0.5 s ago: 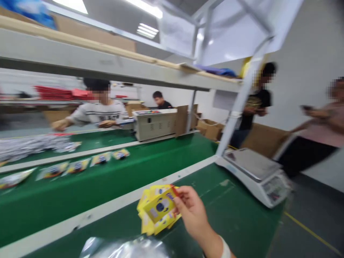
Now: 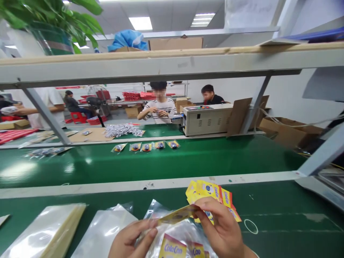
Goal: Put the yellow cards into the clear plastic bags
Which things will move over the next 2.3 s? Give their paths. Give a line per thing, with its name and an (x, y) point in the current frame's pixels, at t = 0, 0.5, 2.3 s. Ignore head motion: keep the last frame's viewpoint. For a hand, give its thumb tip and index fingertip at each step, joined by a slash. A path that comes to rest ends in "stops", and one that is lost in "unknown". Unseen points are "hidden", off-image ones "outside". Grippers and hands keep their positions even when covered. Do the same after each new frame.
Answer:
yellow ColaCao card: (177, 214) outside (167, 243)
clear plastic bag: hidden (168, 248) (166, 238)
yellow ColaCao card: hidden (208, 211) (202, 198)
right hand: (199, 213)/(197, 207) (169, 257)/(164, 245) (214, 202)/(215, 196)

